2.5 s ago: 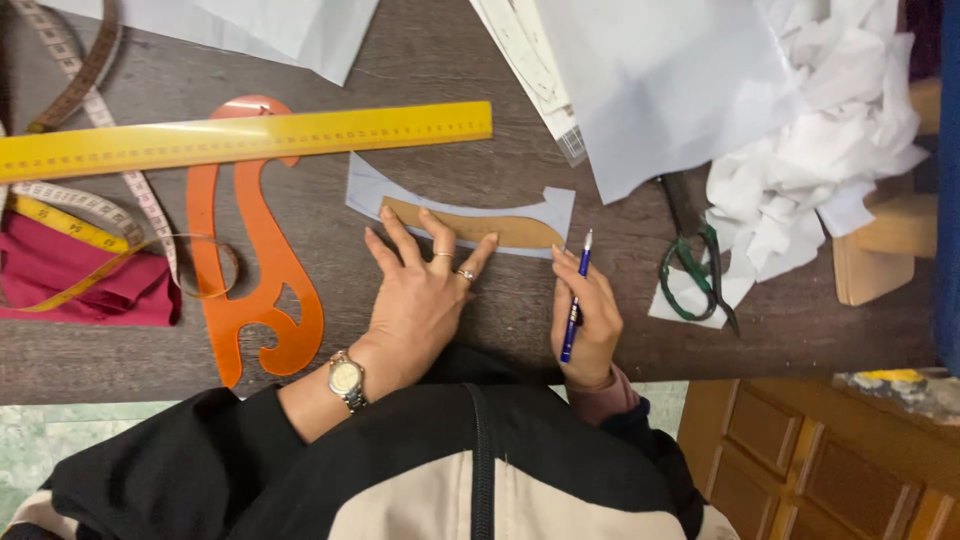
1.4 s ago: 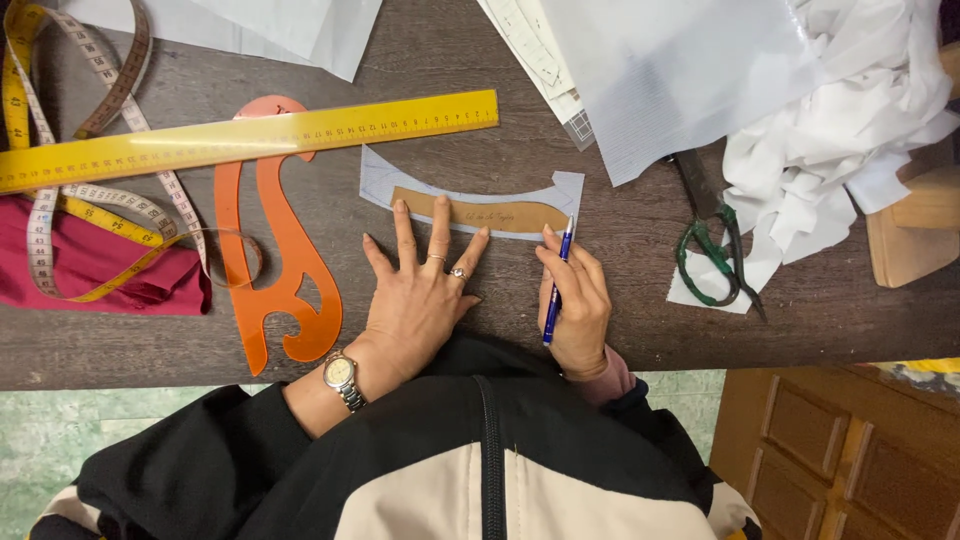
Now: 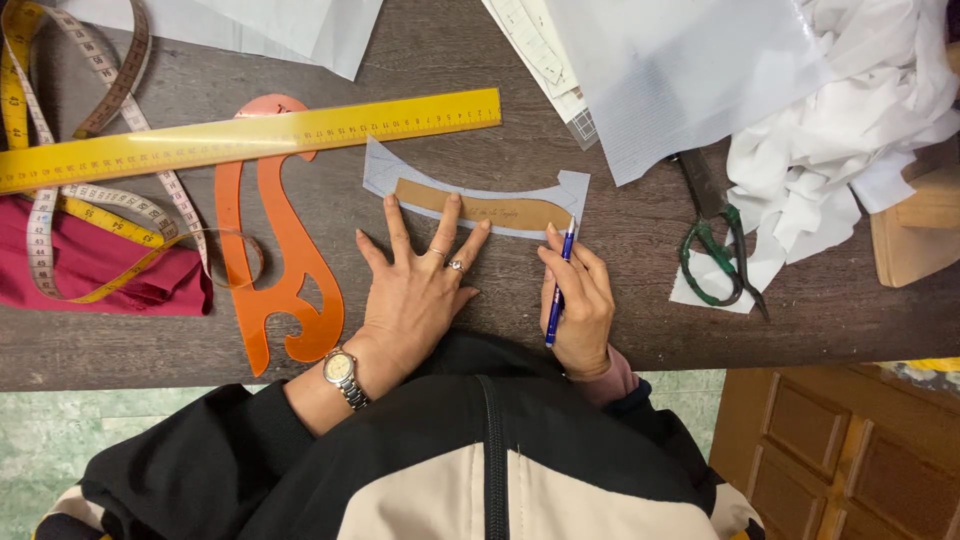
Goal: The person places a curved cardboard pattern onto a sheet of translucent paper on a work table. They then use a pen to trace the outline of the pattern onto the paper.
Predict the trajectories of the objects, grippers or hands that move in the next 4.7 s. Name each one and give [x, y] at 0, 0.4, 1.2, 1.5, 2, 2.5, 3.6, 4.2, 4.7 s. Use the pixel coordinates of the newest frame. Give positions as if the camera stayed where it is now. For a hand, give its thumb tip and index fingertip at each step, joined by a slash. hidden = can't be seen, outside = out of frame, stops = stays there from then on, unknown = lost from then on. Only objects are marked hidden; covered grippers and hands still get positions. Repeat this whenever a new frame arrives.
blue pen: [559, 283] [560, 284] [561, 282] [561, 280] [560, 280] [576, 270] [593, 267] [430, 116] [383, 125]
right hand: [548, 265]/[538, 250] [549, 264]/[537, 250] [551, 263]/[539, 249] [551, 263]/[539, 252] [551, 264]/[538, 253] [552, 262]/[555, 242] [582, 254]/[570, 233] [389, 143]/[388, 140] [358, 154]/[364, 158]

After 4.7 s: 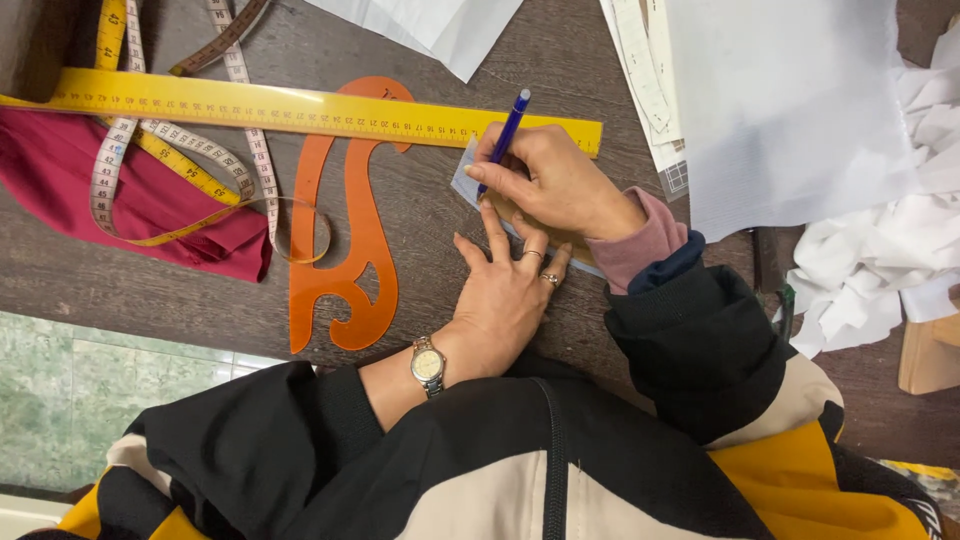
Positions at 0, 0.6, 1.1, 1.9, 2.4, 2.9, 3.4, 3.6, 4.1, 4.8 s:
blue pen: [504, 143] [499, 146] [498, 142] [497, 134] [502, 132] [509, 124] [558, 156] [541, 141] [522, 136] [542, 134]
left hand: [542, 311]/[563, 252] [542, 317]/[564, 253] [545, 313]/[563, 253] [545, 291]/[564, 251] [544, 292]/[565, 252] [545, 291]/[566, 251] [545, 284]/[567, 251] stops
right hand: [472, 165]/[475, 169] [466, 171]/[471, 174] [465, 166]/[471, 171] [469, 162]/[472, 166] [470, 159]/[473, 162] [476, 148]/[480, 152] [515, 162]/[513, 166] [503, 150]/[503, 158] [492, 154]/[495, 161] [506, 144]/[504, 153]

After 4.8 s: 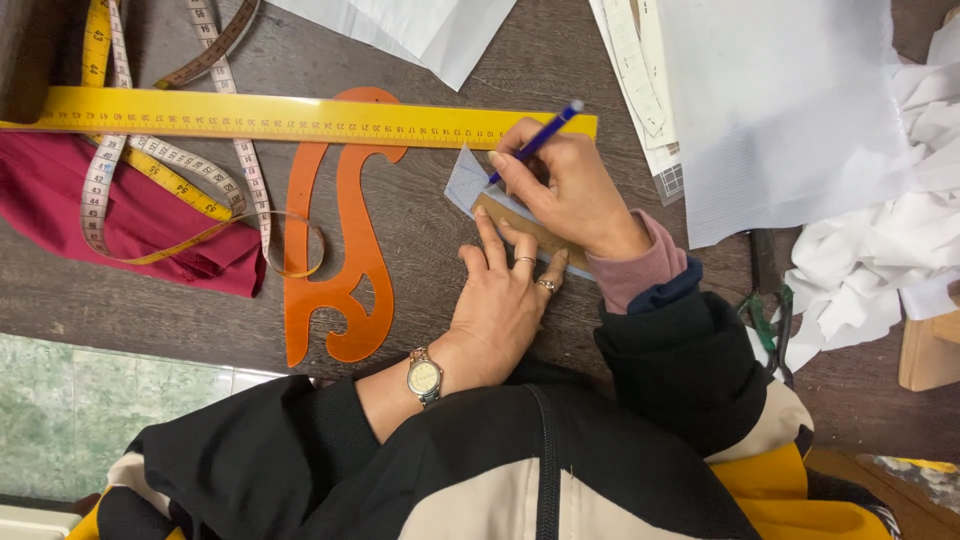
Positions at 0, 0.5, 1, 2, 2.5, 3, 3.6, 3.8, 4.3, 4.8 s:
blue pen: [533, 144] [553, 196] [551, 191] [550, 193] [553, 192] [551, 190] [562, 198] stops
left hand: [538, 288]/[561, 257] [540, 293]/[556, 260] [540, 306]/[553, 262] [537, 320]/[554, 262] [535, 322]/[554, 261] [538, 321]/[556, 261] [534, 331]/[559, 261] [537, 326]/[559, 261] stops
right hand: [496, 155]/[495, 164] [514, 197]/[506, 187] [514, 191]/[504, 185] [516, 191]/[509, 186] [520, 193]/[513, 185] [518, 190]/[510, 186] [526, 199]/[520, 194] [525, 193]/[519, 187] [532, 197]/[527, 194] [527, 194]/[521, 189]

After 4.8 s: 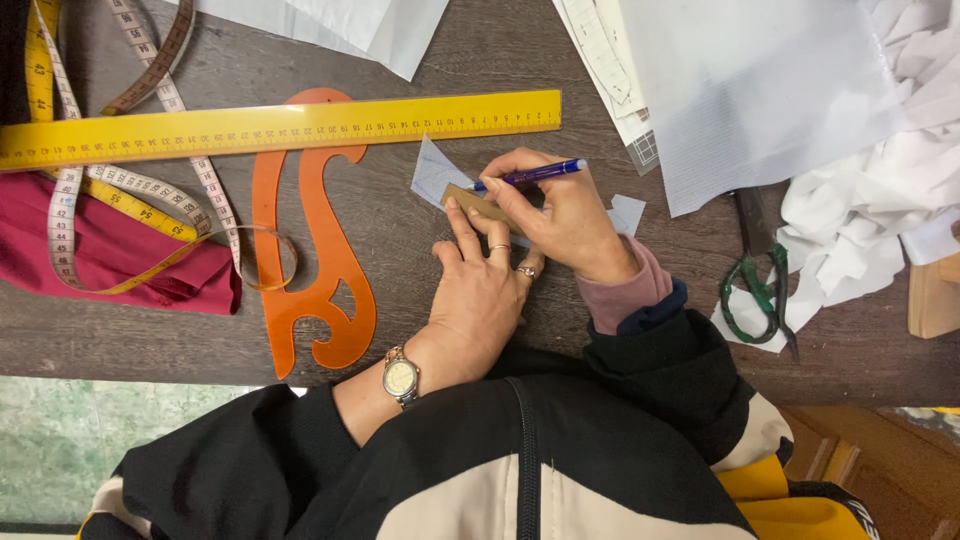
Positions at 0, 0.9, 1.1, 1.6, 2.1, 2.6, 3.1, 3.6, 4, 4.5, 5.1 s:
blue pen: [526, 175] [602, 204] [601, 203] [617, 208] [638, 209] [609, 203] [661, 207] [658, 213] [681, 230] [696, 248] [699, 260]
left hand: [525, 308]/[538, 249] [517, 317]/[542, 239] [516, 321]/[543, 239] [517, 322]/[546, 239] [520, 327]/[548, 237] [528, 325]/[566, 234] [528, 325]/[566, 233] [537, 319]/[585, 234] [541, 320]/[592, 237] [544, 320]/[595, 238] [544, 316]/[586, 239]
right hand: [487, 182]/[481, 177] [560, 207]/[556, 203] [563, 207]/[556, 204] [580, 210]/[575, 207] [600, 211]/[595, 208] [572, 208]/[571, 204] [620, 210]/[617, 207] [622, 210]/[617, 209] [642, 223]/[636, 220] [658, 236]/[650, 233] [665, 244]/[659, 243]

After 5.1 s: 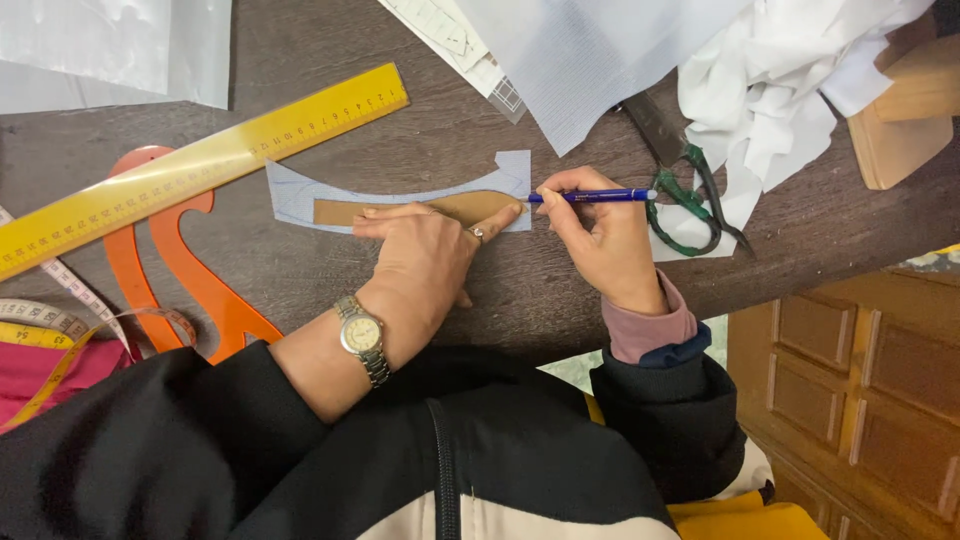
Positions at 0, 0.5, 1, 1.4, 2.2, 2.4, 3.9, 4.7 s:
blue pen: [586, 197] [593, 208] [596, 210] [581, 222] [535, 237] [535, 236] [539, 235] [360, 265]
left hand: [464, 301]/[481, 209] [470, 299]/[495, 213] [478, 296]/[512, 217] [483, 294]/[518, 219] [372, 243]/[377, 252] [351, 222]/[353, 243] [343, 188]/[430, 217] [346, 222]/[433, 226]
right hand: [547, 191]/[542, 191] [558, 201]/[552, 200] [558, 201]/[552, 203] [561, 206]/[538, 188] [528, 231]/[508, 216] [527, 228]/[507, 212] [551, 247]/[507, 203] [340, 263]/[322, 253]

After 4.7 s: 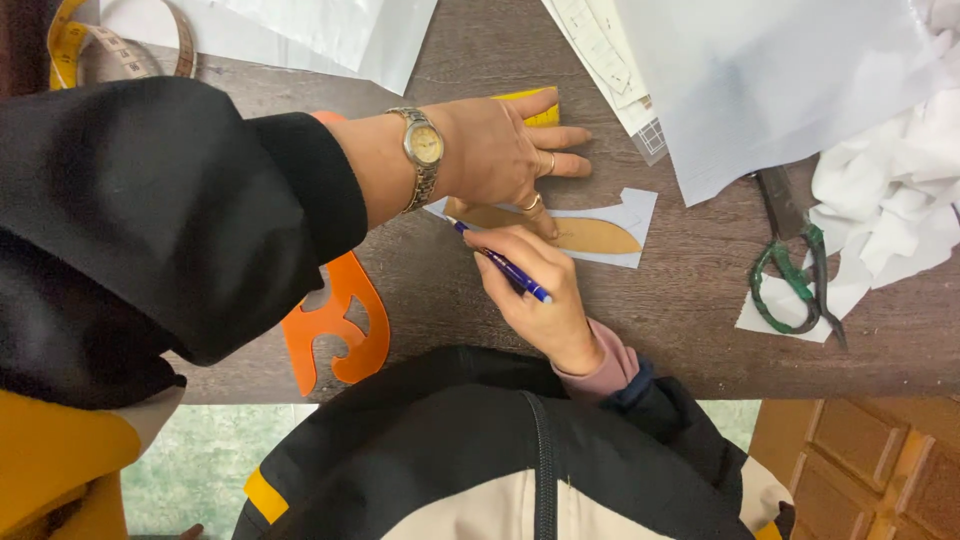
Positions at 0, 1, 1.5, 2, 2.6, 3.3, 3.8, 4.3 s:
blue pen: [498, 260] [497, 263] [494, 262] [494, 260] [541, 275] [519, 267] [598, 288] [558, 280]
left hand: [473, 216]/[550, 239] [479, 211]/[549, 237] [464, 206]/[547, 232] [465, 209]/[552, 238] [500, 205]/[550, 238] [515, 222]/[553, 240] [483, 191]/[548, 235] [480, 192]/[549, 234]
right hand: [480, 253]/[469, 240] [481, 256]/[467, 240] [480, 257]/[466, 241] [478, 254]/[463, 237] [523, 264]/[511, 254] [502, 258]/[488, 245] [578, 275]/[570, 264] [541, 269]/[531, 260]

